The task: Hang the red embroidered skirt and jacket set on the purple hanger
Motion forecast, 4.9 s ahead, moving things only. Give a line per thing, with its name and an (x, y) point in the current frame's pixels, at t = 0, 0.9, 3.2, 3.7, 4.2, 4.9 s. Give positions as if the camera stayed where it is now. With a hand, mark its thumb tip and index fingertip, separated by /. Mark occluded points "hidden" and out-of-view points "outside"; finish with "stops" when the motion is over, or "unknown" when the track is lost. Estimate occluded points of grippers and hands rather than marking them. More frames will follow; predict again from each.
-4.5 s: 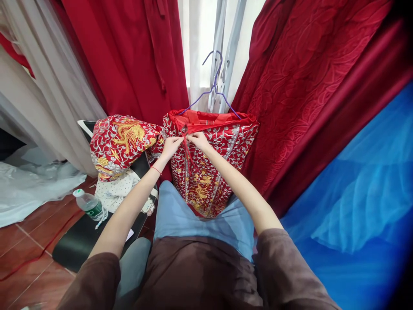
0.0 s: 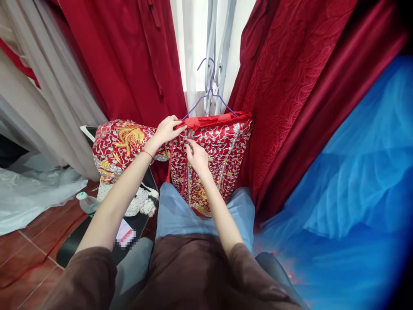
left hand: (185, 126)/(183, 129) (191, 124)/(183, 129) (183, 123)/(179, 125) (173, 128)/(173, 121) (169, 127)/(167, 122) (164, 124)/(165, 125)
right hand: (188, 145)/(187, 142) (188, 134)/(190, 133) (189, 178)/(190, 175) (204, 157)/(195, 149) (227, 152)/(214, 136) (252, 120)/(251, 120)

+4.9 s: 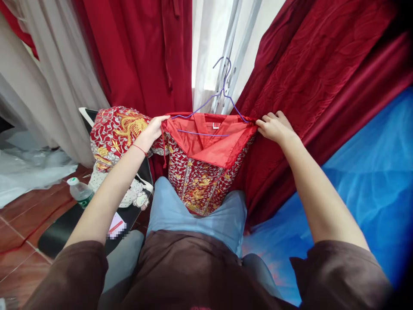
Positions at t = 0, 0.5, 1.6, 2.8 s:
red embroidered skirt: (206, 162) (207, 164) (198, 176) (193, 193)
right hand: (257, 126)/(256, 125) (256, 129)/(258, 127) (222, 156)/(232, 163) (209, 178)/(218, 179)

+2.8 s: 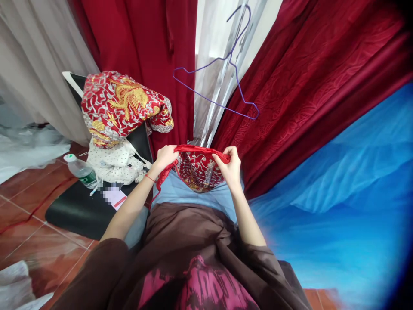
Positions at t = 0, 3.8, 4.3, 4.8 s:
red embroidered skirt: (197, 169) (109, 113) (111, 110) (116, 110)
left hand: (177, 151)/(178, 153) (75, 122)/(86, 125) unknown
right hand: (215, 153)/(224, 154) (139, 107)/(125, 85) (135, 113)/(128, 85) (135, 111)/(130, 84)

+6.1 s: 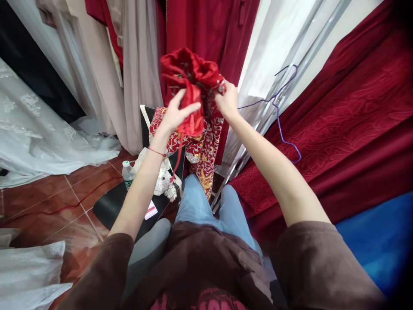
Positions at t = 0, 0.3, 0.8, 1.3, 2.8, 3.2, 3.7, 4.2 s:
red embroidered skirt: (196, 103) (233, 148) (235, 167) (242, 176) (234, 172) (234, 171) (235, 164) (239, 163)
left hand: (193, 98)/(192, 91) (231, 122)/(235, 119) (219, 131)/(221, 130) (234, 142)/(229, 139) (206, 119)/(203, 117) (204, 117)/(202, 114) (218, 98)/(212, 96) (237, 100)/(230, 98)

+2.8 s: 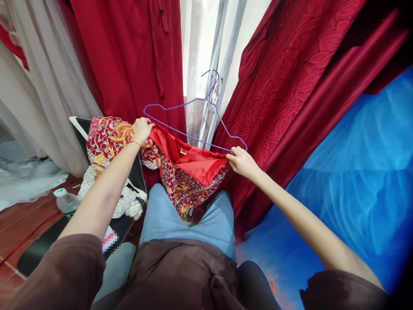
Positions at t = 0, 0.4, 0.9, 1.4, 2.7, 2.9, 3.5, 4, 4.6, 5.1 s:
red embroidered skirt: (188, 172) (188, 171) (186, 164) (190, 163) (197, 172) (200, 168) (200, 167) (195, 170) (198, 167) (197, 167)
left hand: (152, 124)/(150, 122) (150, 122)/(148, 120) (156, 102)/(151, 100) (174, 103)/(169, 101) (175, 119)/(173, 122) (174, 119)/(173, 122) (172, 118)/(172, 121) (175, 119)/(177, 117) (177, 113)/(178, 113) (176, 112)/(177, 113)
right hand: (229, 158)/(228, 160) (228, 157)/(227, 160) (232, 156)/(230, 159) (234, 156)/(232, 157) (248, 162)/(246, 164) (258, 153)/(254, 153) (255, 128)/(249, 128) (232, 129)/(230, 125) (204, 125)/(204, 121) (185, 120)/(180, 120)

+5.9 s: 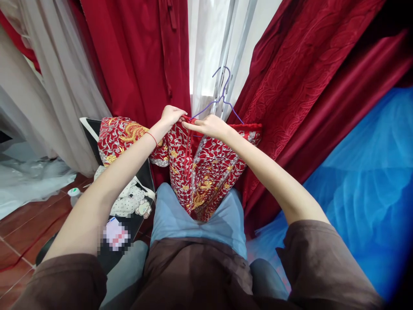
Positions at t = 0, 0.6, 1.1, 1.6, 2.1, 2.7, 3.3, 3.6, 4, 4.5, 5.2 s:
red embroidered skirt: (207, 168) (207, 167) (205, 169) (210, 166) (212, 164) (208, 167) (208, 154) (208, 163) stops
left hand: (186, 113)/(187, 115) (188, 116)/(190, 124) (198, 128)/(191, 125) (199, 120)/(190, 126) (216, 129)/(198, 122) (187, 120)/(192, 119) (186, 110)/(185, 113) (189, 111)/(187, 117) (187, 116)/(186, 116) (197, 128)/(193, 122) (199, 124)/(193, 123)
right hand: (198, 124)/(186, 126) (197, 99)/(199, 105) (187, 94)/(187, 92) (206, 155)/(205, 161) (198, 167)/(198, 170) (251, 129)/(250, 123) (259, 114)/(253, 112) (242, 124)/(237, 121) (209, 141)/(211, 122) (207, 119)/(205, 121) (206, 127)/(204, 123)

